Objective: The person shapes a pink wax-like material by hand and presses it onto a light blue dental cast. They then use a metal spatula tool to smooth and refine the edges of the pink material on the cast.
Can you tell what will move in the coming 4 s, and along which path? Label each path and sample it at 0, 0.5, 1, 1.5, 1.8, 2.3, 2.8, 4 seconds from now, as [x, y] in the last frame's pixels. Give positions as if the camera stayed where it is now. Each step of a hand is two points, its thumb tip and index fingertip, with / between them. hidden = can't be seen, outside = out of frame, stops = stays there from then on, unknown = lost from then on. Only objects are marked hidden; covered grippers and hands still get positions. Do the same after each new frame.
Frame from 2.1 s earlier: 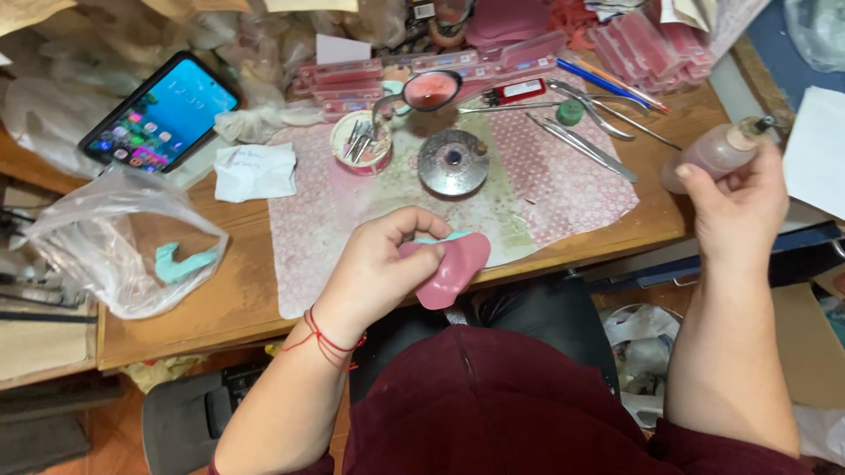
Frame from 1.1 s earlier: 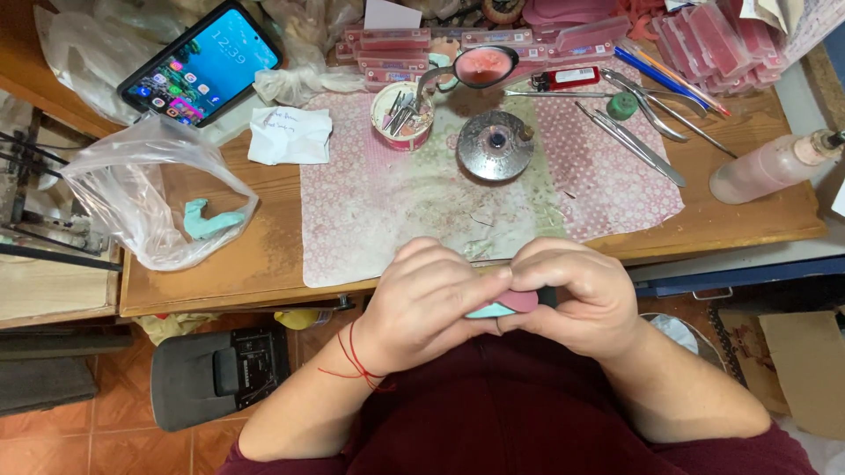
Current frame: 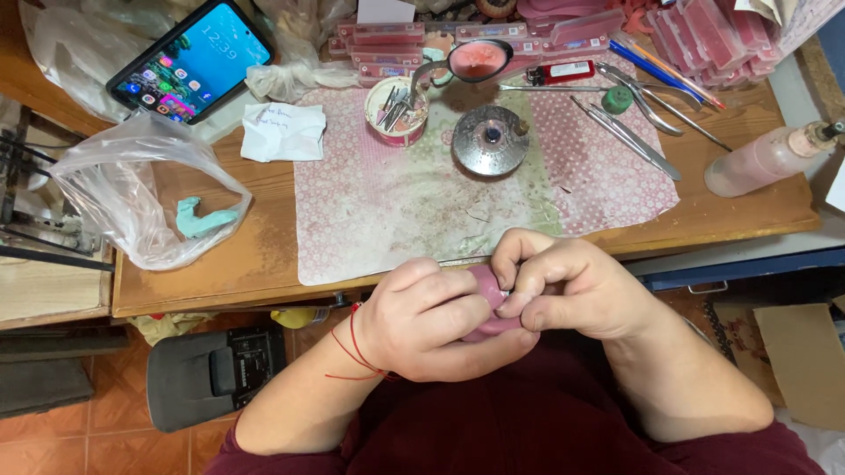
light blue dental cast covered with pink wax: [490, 302] [503, 291] [501, 317] [506, 327] [507, 327] [495, 324] [503, 287] [474, 216]
translucent plastic torch bottle with nozzle: [763, 160] [763, 160] [763, 160] [763, 160] [763, 160] [763, 160] [763, 160] [521, 247]
left hand: [511, 327]/[525, 338] [506, 317]/[493, 244] [504, 333]/[508, 293] [502, 336]/[507, 311] [501, 339]/[510, 315] [478, 348]/[455, 217] [494, 290]/[488, 266] [486, 245]/[446, 223]
right hand: [529, 326]/[511, 315] [518, 311]/[518, 270] [511, 317]/[513, 297] [508, 314]/[504, 315] [511, 312]/[505, 317] [527, 324]/[503, 323] [768, 180]/outside [498, 271]/[523, 221]

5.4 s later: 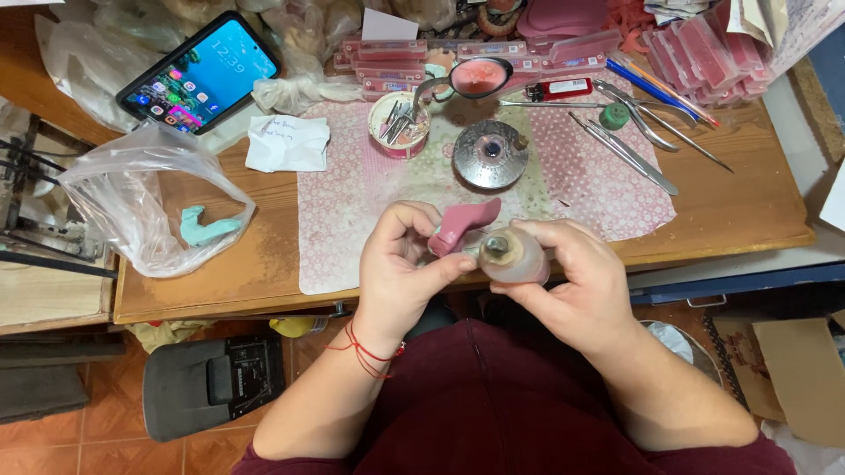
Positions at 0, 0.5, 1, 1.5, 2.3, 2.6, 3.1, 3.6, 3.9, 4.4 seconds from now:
light blue dental cast covered with pink wax: [461, 224] [459, 224] [469, 261] [479, 280] [488, 311] [498, 323] [498, 320] [487, 317] [488, 310] [494, 291]
translucent plastic torch bottle with nozzle: [511, 257] [536, 247] [741, 182] [735, 175] stops
left hand: [473, 261]/[428, 236] [468, 260]/[422, 234] [465, 264]/[445, 222] [481, 271]/[449, 201] [500, 345]/[501, 290] [505, 350]/[508, 302] [504, 337]/[499, 299] [500, 330]/[495, 298] [496, 328]/[488, 290] [507, 332]/[507, 314]
right hand: [489, 280]/[514, 229] [514, 267]/[537, 230] [692, 191]/[746, 171] [568, 281]/[628, 280] [506, 339]/[524, 280] [501, 344]/[512, 308] [509, 329]/[501, 305] [497, 324]/[496, 305] [505, 325]/[508, 304] [508, 316]/[498, 286]

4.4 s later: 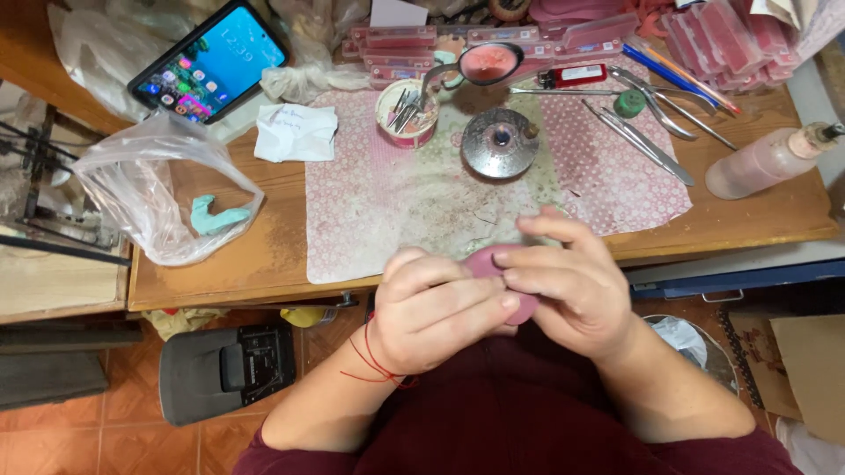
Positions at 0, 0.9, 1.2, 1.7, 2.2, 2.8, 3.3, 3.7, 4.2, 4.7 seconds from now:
light blue dental cast covered with pink wax: [500, 280] [468, 231] [456, 226] [452, 224] [448, 214] [422, 214] [430, 222] [430, 232] [442, 234] [453, 237]
translucent plastic torch bottle with nozzle: [763, 161] [765, 170] [549, 249] [501, 260] [525, 245] [721, 180] [790, 161] stops
flat-handled metal spatula knife: [648, 145] [648, 145] [648, 145] [648, 145] [648, 145] [648, 145] [648, 145] [633, 134] [645, 147] [612, 172]
left hand: [512, 321]/[513, 304] [477, 243]/[471, 222] [465, 218]/[459, 207] [455, 216]/[452, 206] [460, 229]/[434, 209] [425, 229]/[403, 206] [431, 233]/[418, 211] [438, 242]/[425, 219] [452, 247]/[440, 226] [463, 249]/[454, 228]
right hand: [514, 306]/[504, 275] [709, 172]/[785, 163] [511, 287]/[549, 218] [476, 291]/[502, 225] [498, 269]/[523, 223] [680, 186]/[735, 159] [732, 167]/[726, 165] [660, 154]/[651, 140] [657, 162]/[647, 149] [606, 195]/[630, 181]

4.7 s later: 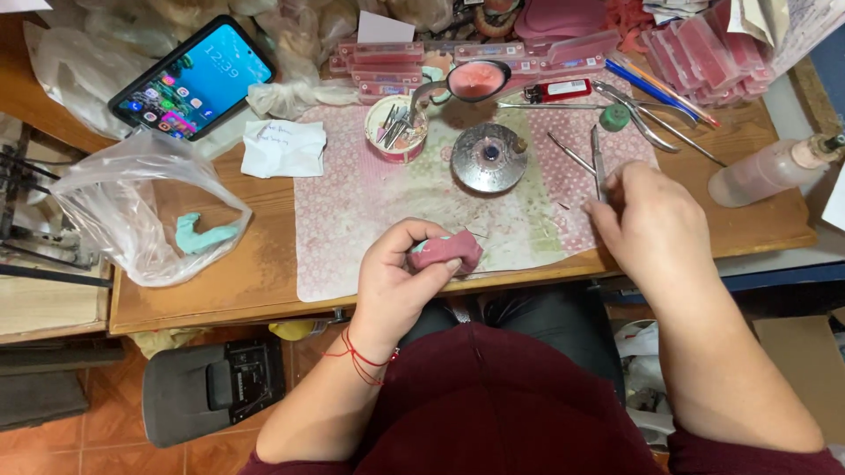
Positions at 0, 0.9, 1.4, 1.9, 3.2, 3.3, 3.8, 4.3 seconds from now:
light blue dental cast covered with pink wax: [446, 252] [449, 261] [452, 263] [461, 285] [471, 284] [473, 283] [466, 275] [466, 279]
flat-handled metal spatula knife: [601, 185] [670, 184] [654, 224] [590, 316] [581, 327] [582, 329] [570, 338] [609, 321]
left hand: [457, 264]/[448, 244] [447, 274]/[452, 254] [452, 275]/[456, 251] [474, 295]/[476, 279] [485, 292]/[476, 268] [481, 288]/[472, 266] [493, 283]/[479, 264] [477, 290]/[460, 270]
right hand: [595, 207]/[618, 193] [641, 173]/[639, 189] [576, 212]/[577, 200] [534, 317]/[552, 309] [512, 305]/[532, 313] [515, 304]/[533, 313] [514, 307]/[526, 316] [546, 302]/[574, 303]

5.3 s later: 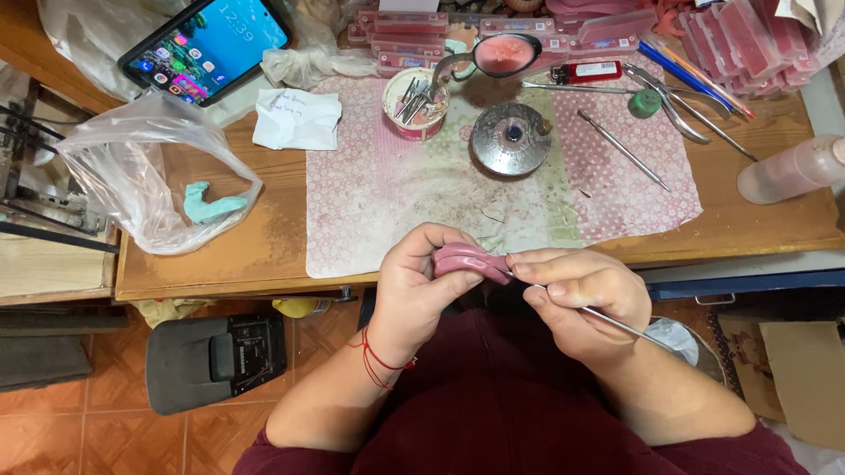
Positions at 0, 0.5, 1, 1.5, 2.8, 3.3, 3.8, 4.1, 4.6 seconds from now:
light blue dental cast covered with pink wax: [469, 261] [467, 258] [471, 265] [469, 264] [497, 286] [500, 289] [501, 276] [472, 256] [474, 230]
translucent plastic torch bottle with nozzle: [795, 170] [795, 170] [795, 170] [795, 170] [795, 170] [795, 170] [795, 170] [816, 170] [615, 235]
flat-handled metal spatula knife: [590, 311] [587, 322] [594, 330] [634, 290] [591, 280] [573, 293] [680, 299] [830, 225] [652, 281]
left hand: [481, 273]/[465, 253] [479, 270]/[461, 251] [478, 274]/[466, 254] [477, 277]/[465, 254] [514, 284]/[501, 276] [511, 275]/[506, 288] [527, 296]/[508, 272] [485, 267]/[475, 245] [480, 239]/[481, 215]
right hand: [521, 291]/[545, 298] [526, 295]/[544, 305] [547, 307]/[571, 316] [588, 283]/[601, 274] [525, 287]/[558, 262] [503, 296]/[543, 273] [624, 264]/[669, 280] [786, 181]/outside [585, 273]/[654, 258]

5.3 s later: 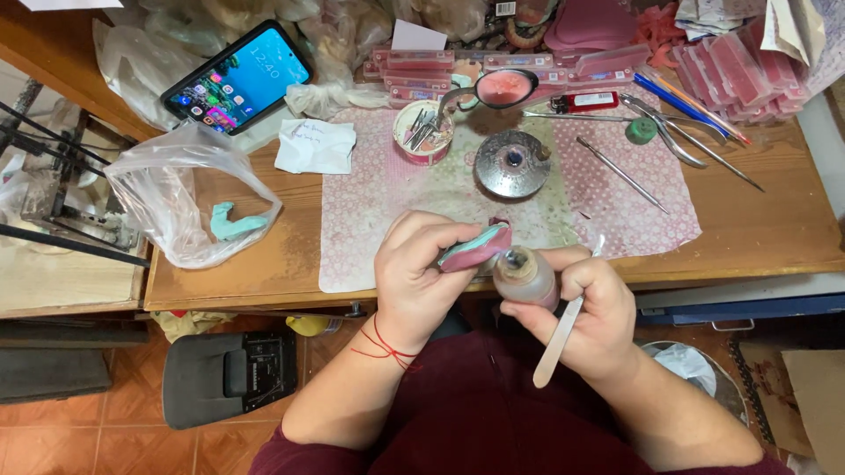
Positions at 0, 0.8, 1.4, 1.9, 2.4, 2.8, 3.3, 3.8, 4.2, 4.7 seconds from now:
light blue dental cast covered with pink wax: [475, 248] [467, 249] [481, 265] [484, 273] [479, 275] [477, 271] [474, 272] [476, 267] [492, 274] [590, 344]
translucent plastic torch bottle with nozzle: [524, 278] [645, 182] stops
flat-handled metal spatula knife: [568, 317] [669, 220] [620, 307] [595, 324] [589, 318] [594, 328] [593, 338] [596, 331] [605, 317] outside
left hand: [483, 248]/[477, 230] [483, 264]/[475, 241] [492, 276]/[492, 255] [502, 284]/[500, 263] [494, 282]/[491, 266] [493, 281]/[485, 260] [487, 275]/[477, 261] [489, 270]/[482, 254] [514, 282]/[506, 263] [608, 371]/[605, 342]
right hand: [510, 307]/[571, 301] [615, 201]/[679, 203] [573, 289]/[576, 274] [520, 298]/[553, 310] [518, 295]/[545, 304] [531, 300]/[550, 310] [535, 302]/[556, 313] [524, 292]/[543, 305] [533, 284]/[568, 293] [758, 351]/[827, 372]

